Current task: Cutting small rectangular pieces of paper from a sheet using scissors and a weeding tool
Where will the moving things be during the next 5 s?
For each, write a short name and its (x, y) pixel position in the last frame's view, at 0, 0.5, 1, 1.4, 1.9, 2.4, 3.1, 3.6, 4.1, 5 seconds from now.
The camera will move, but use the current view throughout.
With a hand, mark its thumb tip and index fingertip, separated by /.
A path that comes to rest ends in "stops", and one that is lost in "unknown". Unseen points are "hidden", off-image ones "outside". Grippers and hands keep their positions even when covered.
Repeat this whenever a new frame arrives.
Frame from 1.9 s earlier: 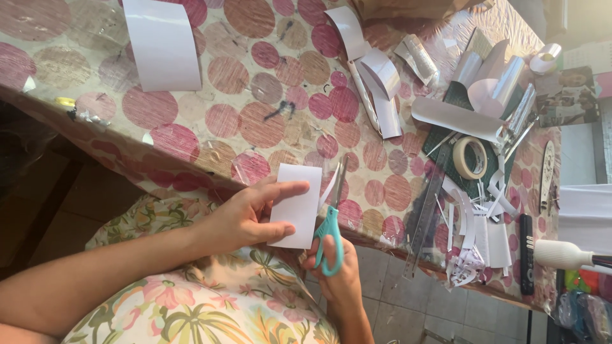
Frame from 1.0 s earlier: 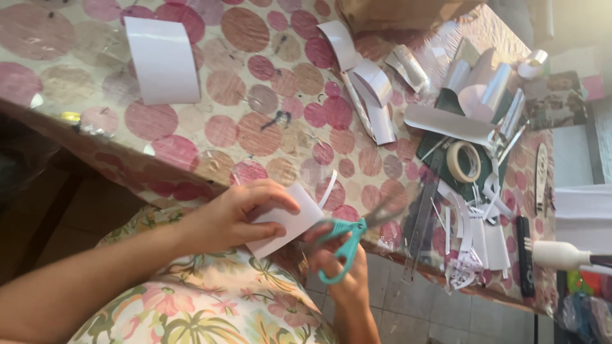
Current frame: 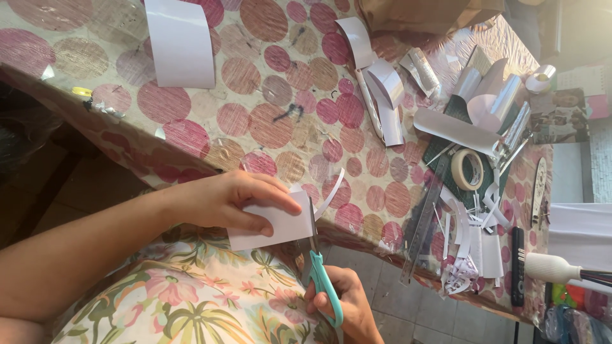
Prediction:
teal-handled scissors: (317, 260) (316, 258) (314, 248) (330, 239) (392, 225) (401, 194) stops
white paper rectangle: (271, 221) (270, 221) (269, 224) (267, 224) (253, 189) (236, 129) (226, 132) (213, 131) (207, 125) (381, 89)
L-shaped white paper offcut: (331, 194) (329, 196) (330, 200) (325, 208) (325, 208) (325, 208) (333, 209) (419, 245) (494, 277) hidden
left hand: (271, 231)/(297, 214) (269, 232)/(297, 215) (272, 235)/(299, 217) (270, 235)/(297, 217) (256, 198)/(281, 176) (245, 141)/(258, 108) (240, 142)/(253, 113) (240, 146)/(251, 111) (242, 142)/(249, 117) (199, 102)/(193, 58)
right hand: (317, 296)/(309, 301) (310, 291)/(313, 300) (306, 280)/(314, 292) (323, 267)/(324, 280) (395, 249)/(368, 251) (400, 219)/(410, 216) (311, 212)/(339, 191) (419, 241)/(419, 244) (484, 253)/(487, 252) (437, 119)/(431, 115)

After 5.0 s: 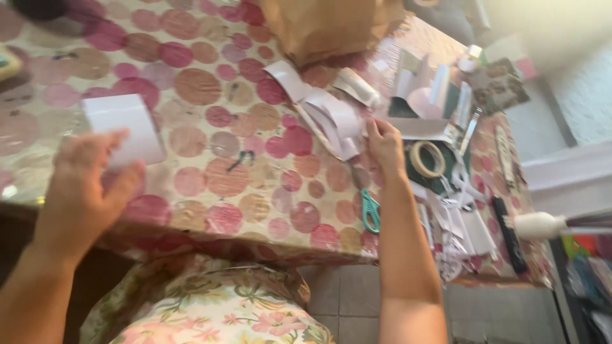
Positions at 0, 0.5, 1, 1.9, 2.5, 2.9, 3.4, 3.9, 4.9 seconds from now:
teal-handled scissors: (365, 197) (366, 196) (371, 206) (286, 274) stops
white paper rectangle: (126, 129) (136, 131) (231, 203) (233, 200) (234, 202) (238, 205) (243, 208) (241, 209) (237, 210)
left hand: (141, 173)/(126, 139) (111, 138)/(100, 103) (199, 225)/(204, 181) (207, 225)/(199, 180) (209, 224)/(200, 183) (214, 229)/(205, 184) (223, 237)/(214, 188) (222, 239)/(214, 189) (227, 234)/(217, 189)
right hand: (371, 121)/(367, 119) (364, 222)/(375, 217) (369, 230)/(375, 229) (286, 317)/(275, 316) (285, 314)/(276, 318) (281, 313)/(276, 320) (281, 308)/(279, 319) (276, 306)/(275, 321) (275, 303)/(279, 320)

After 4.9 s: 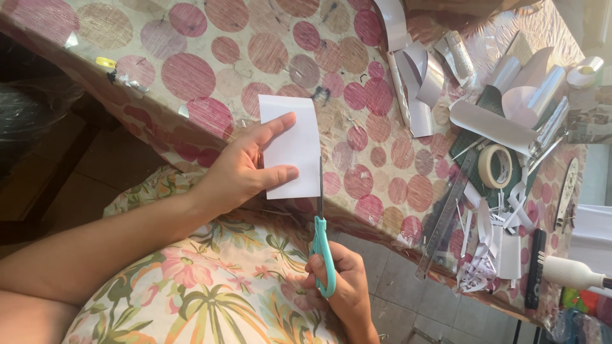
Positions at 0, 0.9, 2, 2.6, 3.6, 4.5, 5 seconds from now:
teal-handled scissors: (320, 226) (322, 216) (330, 214) (338, 211) (346, 254) (338, 251) (333, 231)
white paper rectangle: (291, 147) (295, 155) (307, 178) (315, 197) (306, 191) (303, 206) (296, 206)
left hand: (294, 170)/(294, 118) (299, 181)/(296, 127) (307, 205)/(312, 149) (311, 224)/(323, 169) (294, 201)/(313, 187) (291, 213)/(315, 206) (296, 206)/(318, 200)
right hand: (311, 255)/(310, 271) (316, 246)/(309, 263) (315, 239)/(312, 255) (313, 250)/(314, 242) (351, 287)/(336, 291) (335, 284)/(334, 293) (326, 257)/(328, 268)

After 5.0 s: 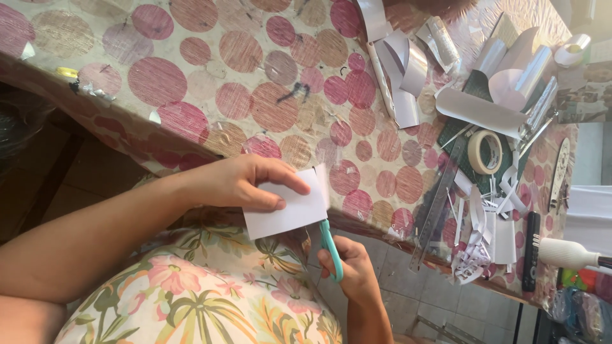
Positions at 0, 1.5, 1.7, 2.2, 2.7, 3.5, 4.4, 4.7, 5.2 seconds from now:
teal-handled scissors: (325, 227) (392, 203) (383, 204) (344, 228) (318, 244) (317, 230) (315, 226) (317, 227) (325, 217)
white paper rectangle: (284, 204) (306, 203) (300, 193) (296, 165) (300, 158) (296, 160) (295, 164) (299, 175) (303, 193)
short white paper offcut: (323, 185) (344, 172) stops
left hand: (283, 205)/(306, 197) (274, 217)/(284, 206) (278, 213)/(289, 177) (285, 182)/(296, 160) (292, 183)/(302, 151) (292, 180)/(300, 143) (291, 185)/(301, 147) (293, 196)/(306, 159) (297, 210)/(314, 177)
right hand: (320, 254)/(323, 264) (338, 213)/(359, 197) (329, 218)/(349, 200) (334, 264)/(316, 255) (312, 282)/(302, 277) (310, 265)/(301, 270) (303, 255)/(302, 271) (302, 253)/(303, 269) (307, 241)/(304, 252)

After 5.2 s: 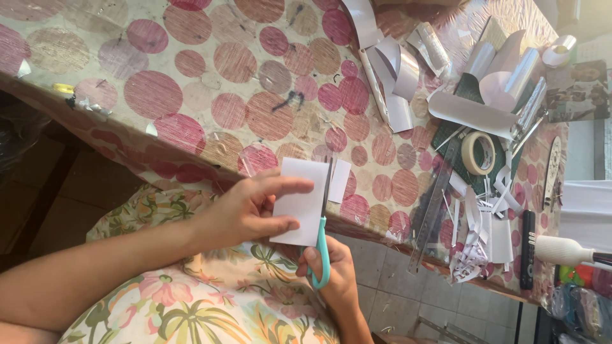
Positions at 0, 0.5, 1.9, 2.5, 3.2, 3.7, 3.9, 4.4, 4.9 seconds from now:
teal-handled scissors: (322, 226) (333, 212) (354, 166) (387, 188) (492, 227) (471, 198) (406, 188) (396, 174) (396, 175)
white paper rectangle: (299, 202) (295, 195) (386, 102) stops
left hand: (294, 221)/(310, 187) (292, 217)/(305, 184) (304, 201)/(313, 199) (299, 204)/(306, 202) (303, 214)/(312, 212) (199, 152)/(198, 142) (169, 126)/(165, 113) outside outside
right hand: (305, 250)/(302, 262) (317, 237)/(310, 242) (331, 182)/(366, 169) (341, 209)/(358, 177) (475, 223)/(487, 218) (467, 217)/(475, 207) (417, 211)/(429, 204) (404, 196)/(412, 186) (390, 190)/(397, 179)

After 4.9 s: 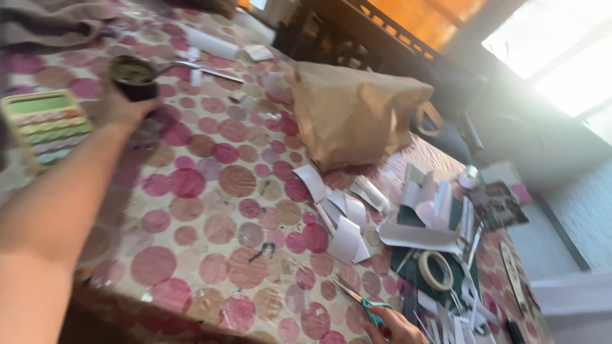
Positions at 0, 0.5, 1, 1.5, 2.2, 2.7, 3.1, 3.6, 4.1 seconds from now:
teal-handled scissors: (366, 305) (388, 308) stops
mate cup with metal straw: (135, 79) (210, 120) (321, 229) (318, 273) stops
left hand: (160, 100)/(106, 66) (225, 148)/(203, 110) (317, 270)/(327, 204) (311, 303)/(325, 248) (315, 301)/(329, 250) (316, 300)/(330, 253) (317, 302)/(332, 254) (316, 304)/(328, 251) (315, 305)/(327, 248)
right hand: (365, 321)/(369, 309) (350, 263)/(353, 251) (322, 236)/(327, 223) (319, 241)/(321, 233) (312, 243)/(313, 237) stops

